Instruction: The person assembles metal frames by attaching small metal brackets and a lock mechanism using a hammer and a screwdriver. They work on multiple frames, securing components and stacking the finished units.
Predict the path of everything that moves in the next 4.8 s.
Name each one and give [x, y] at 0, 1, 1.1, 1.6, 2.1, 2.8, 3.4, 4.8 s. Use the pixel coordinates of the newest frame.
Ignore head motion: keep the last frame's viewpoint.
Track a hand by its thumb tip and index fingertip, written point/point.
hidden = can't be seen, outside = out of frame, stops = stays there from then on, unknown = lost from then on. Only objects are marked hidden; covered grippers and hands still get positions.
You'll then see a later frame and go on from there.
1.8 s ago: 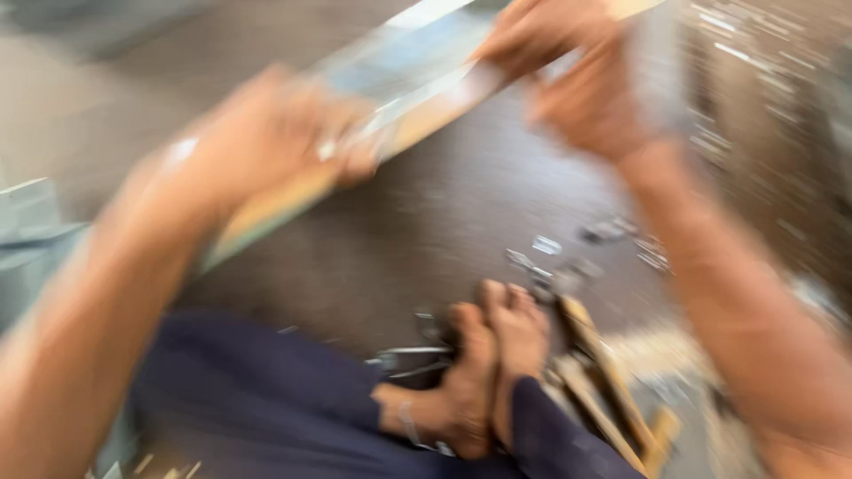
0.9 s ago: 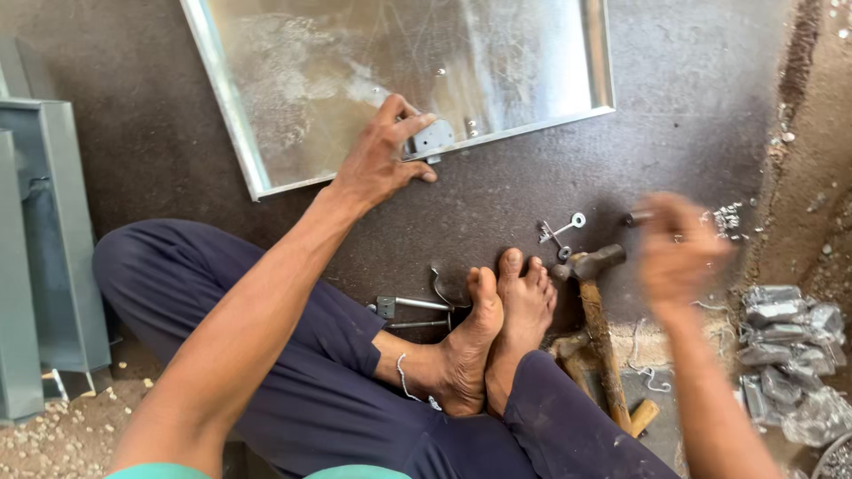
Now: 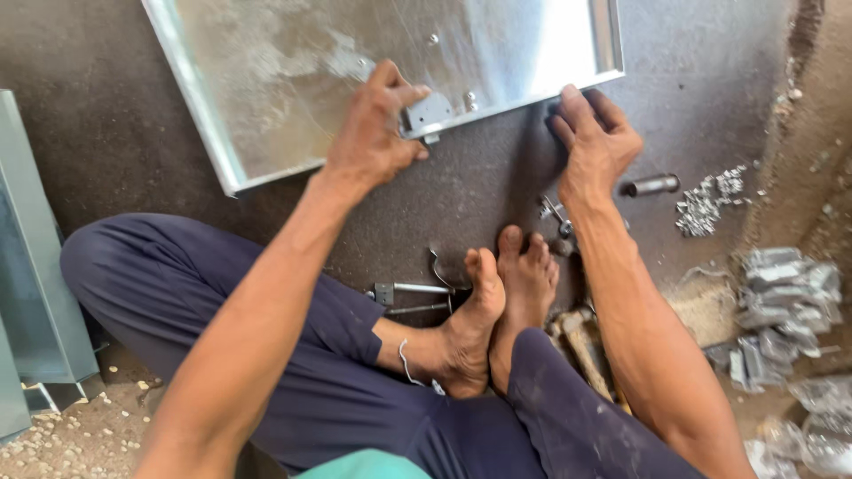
shiny sheet-metal door panel: [386, 51] [408, 55] [405, 51] [383, 61] stops
wooden-handled ball-peen hammer: hidden hidden hidden [608, 287] [562, 192] [519, 163] [515, 152] [657, 241]
grey metal lock mechanism: [427, 113] [446, 102] [441, 96] [439, 108] [436, 123] [438, 118] [439, 114] hidden
left hand: [432, 143]/[434, 78] [440, 135]/[443, 72] [441, 135]/[446, 72] [443, 154]/[438, 85] [443, 109]/[427, 101] [433, 103]/[413, 104] [443, 103]/[431, 106] [490, 128]/[489, 109]
right hand: [576, 84]/[595, 77] [601, 77]/[614, 72] [597, 78]/[612, 73] [603, 292]/[633, 276] [560, 269]/[565, 270] [535, 228]/[535, 232] [534, 225]/[536, 237] [647, 298]/[629, 309]

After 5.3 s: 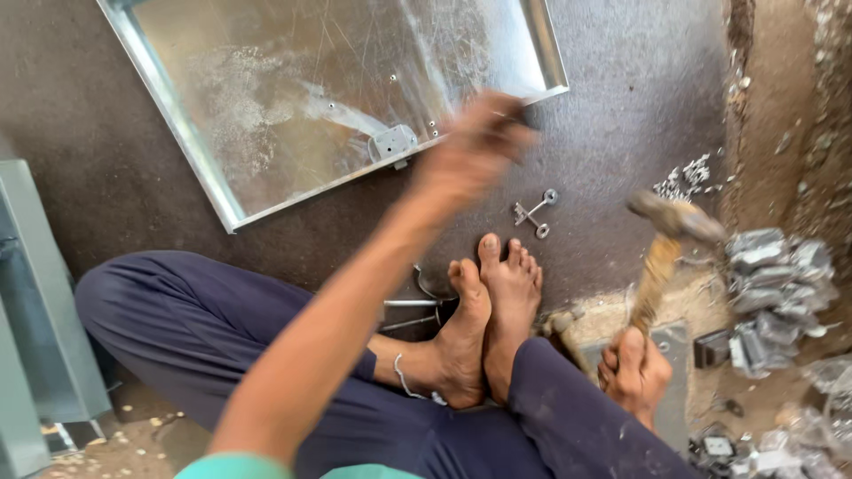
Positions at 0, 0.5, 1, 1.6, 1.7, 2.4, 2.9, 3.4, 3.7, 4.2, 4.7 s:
shiny sheet-metal door panel: [333, 80] [333, 80] [333, 80] [333, 80] [333, 80] [306, 85] [305, 93] [300, 99] [311, 107] [308, 118] [283, 114]
wooden-handled ball-peen hammer: [656, 273] [522, 199] [540, 168] [603, 245] [593, 265] [525, 254] stops
short steel cylindrical punch: [503, 122] [429, 130] [418, 127] [435, 192] [441, 220] [441, 220] [441, 220] [441, 220] [441, 220] [441, 220] [457, 222]
grey metal lock mechanism: [393, 142] [393, 142] [393, 142] [393, 142] [393, 142] [365, 128] [368, 140] [356, 128] [358, 118] [365, 135] [357, 161]
left hand: [522, 136]/[525, 115] [401, 131]/[427, 114] [426, 131]/[430, 115] [414, 205]/[425, 186] [415, 214]/[411, 175] [360, 172]/[351, 117] [371, 176]/[367, 127] [364, 166]/[360, 115] [362, 170]/[359, 121] [369, 168]/[366, 119] [473, 236]/[453, 222]
right hand: [633, 330]/[611, 351] [547, 264]/[542, 292] [544, 247]/[535, 245] [604, 297]/[616, 298] [623, 296]/[628, 303] [445, 190]/[430, 171] [406, 217]/[395, 207] [513, 103]/[507, 104] [536, 92]/[545, 97] [520, 94]/[529, 96] [547, 277]/[576, 257]

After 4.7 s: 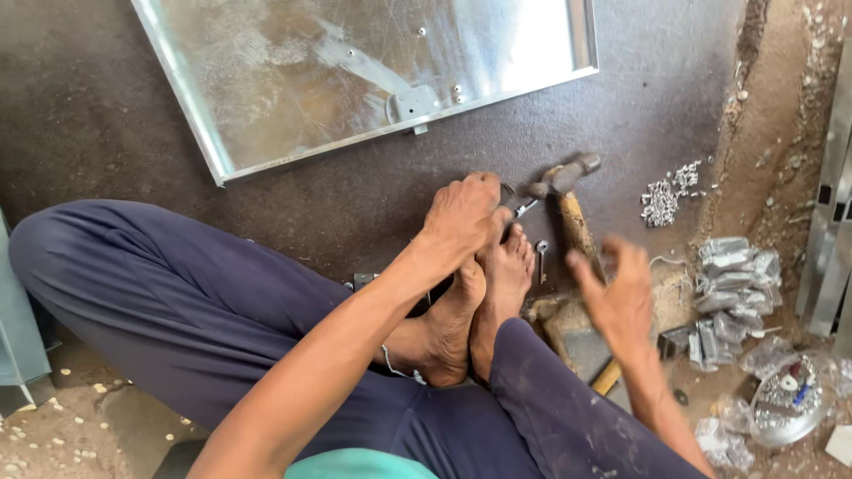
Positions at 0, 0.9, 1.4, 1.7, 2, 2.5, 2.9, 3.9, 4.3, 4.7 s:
wooden-handled ball-peen hammer: [579, 229] [625, 237] [534, 197] [559, 185] [522, 166] [525, 195] [480, 173] [503, 187] [511, 175] [509, 190]
short steel cylindrical punch: [503, 194] [497, 199] [415, 105] [417, 116] [408, 110] [405, 108] [408, 112] [422, 116] [423, 114] [432, 123]
left hand: [509, 210]/[488, 195] [498, 206]/[504, 184] [399, 114]/[415, 83] [406, 118]/[417, 92] [409, 110]/[418, 88] [412, 116]/[420, 86] [414, 116]/[416, 82] [412, 117]/[425, 90] [403, 112]/[421, 97] [412, 113]/[426, 101]
right hand: [579, 257]/[610, 238] [609, 281]/[613, 261] [551, 251]/[545, 241] [542, 233]/[534, 226] [540, 229]/[534, 236] [550, 235]/[557, 247] [526, 215]/[537, 231] [528, 226]/[532, 240] [530, 221]/[538, 235] [527, 228]/[530, 240]

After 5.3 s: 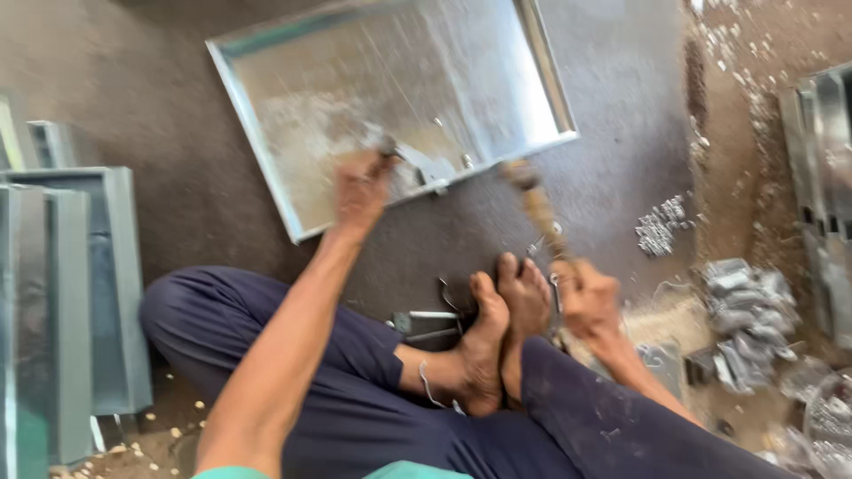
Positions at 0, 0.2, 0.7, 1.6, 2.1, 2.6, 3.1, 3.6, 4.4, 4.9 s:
shiny sheet-metal door panel: [393, 106] [393, 106] [439, 54] outside outside outside outside outside outside outside
wooden-handled ball-peen hammer: [539, 213] [646, 241] [782, 326] stops
short steel cylindrical punch: [386, 149] [429, 224] [513, 302] stops
silver key: [545, 236] [545, 236] [552, 249] outside outside outside outside outside outside outside
left hand: [397, 168]/[396, 174] [406, 231]/[415, 211] [418, 93]/[393, 43] outside outside outside outside outside outside outside
right hand: [562, 281]/[564, 275] [633, 281]/[653, 291] [566, 244]/[566, 230] [452, 41]/[466, 23] [444, 34]/[454, 25] [441, 18]/[453, 5] outside outside outside outside

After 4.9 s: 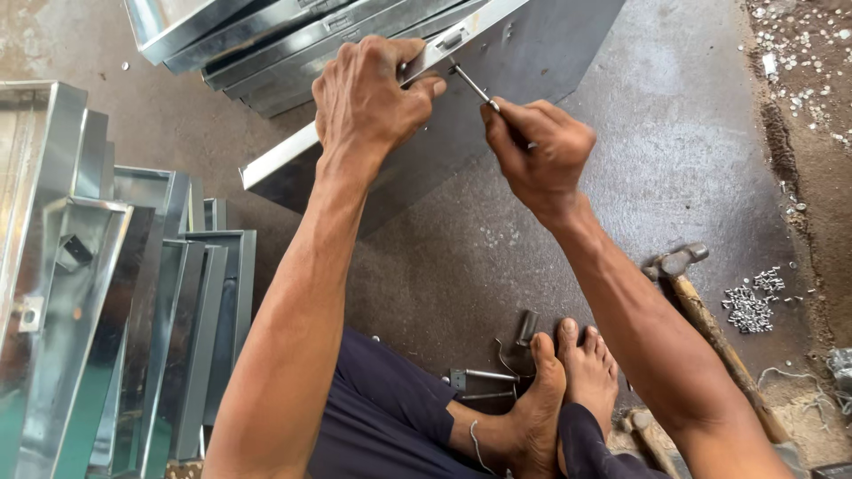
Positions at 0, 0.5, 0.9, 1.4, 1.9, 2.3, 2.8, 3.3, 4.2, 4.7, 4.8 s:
shiny sheet-metal door panel: [439, 96] [426, 104] [416, 113] [428, 110] [440, 110] [446, 111] [440, 110] [428, 129] [433, 229] stops
silver key: [474, 85] [460, 76] [478, 88] [461, 86] [472, 93] [480, 113] [480, 126] [497, 184] [467, 202] [451, 212] [451, 212]
small curved metal handle: [505, 357] [505, 357] [505, 357] [505, 357] [505, 357] [505, 357] [505, 357] [505, 357] [505, 357] [505, 357] [481, 372]
left hand: [432, 82]/[423, 58] [425, 84]/[415, 57] [421, 77]/[405, 44] [431, 85]/[417, 61] [443, 105]/[429, 92] [452, 111]/[438, 77] [454, 120]/[441, 94] [447, 118]/[434, 94] [471, 408]/[493, 378] [470, 378]/[490, 366] [484, 386]/[490, 374]
right hand: [479, 119]/[483, 116] [469, 94]/[482, 105] [502, 105]/[504, 120] [491, 98]/[485, 118] [486, 111]/[487, 132] [511, 118]/[491, 153] [492, 140]/[480, 168] [519, 211]/[494, 230] [627, 379]/[637, 382] [516, 315]/[526, 302] [519, 328]/[522, 316]

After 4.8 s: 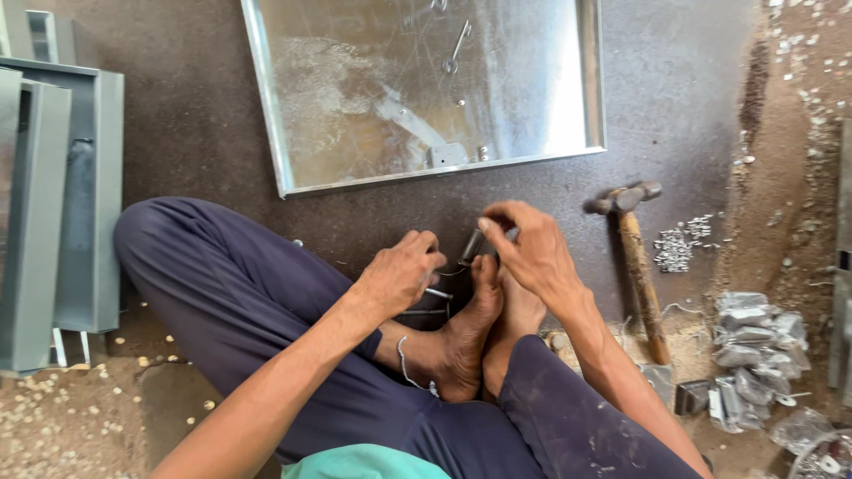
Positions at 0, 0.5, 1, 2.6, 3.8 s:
small curved metal handle: [446, 270] [415, 285] [380, 192] hidden hidden
left hand: [432, 278]/[439, 266] [400, 268]/[411, 260] [387, 199]/[373, 158] unknown
right hand: [485, 223]/[488, 209] [509, 242]/[489, 235] [528, 191]/[520, 173] [582, 237]/[585, 226] [373, 220]/[356, 148]

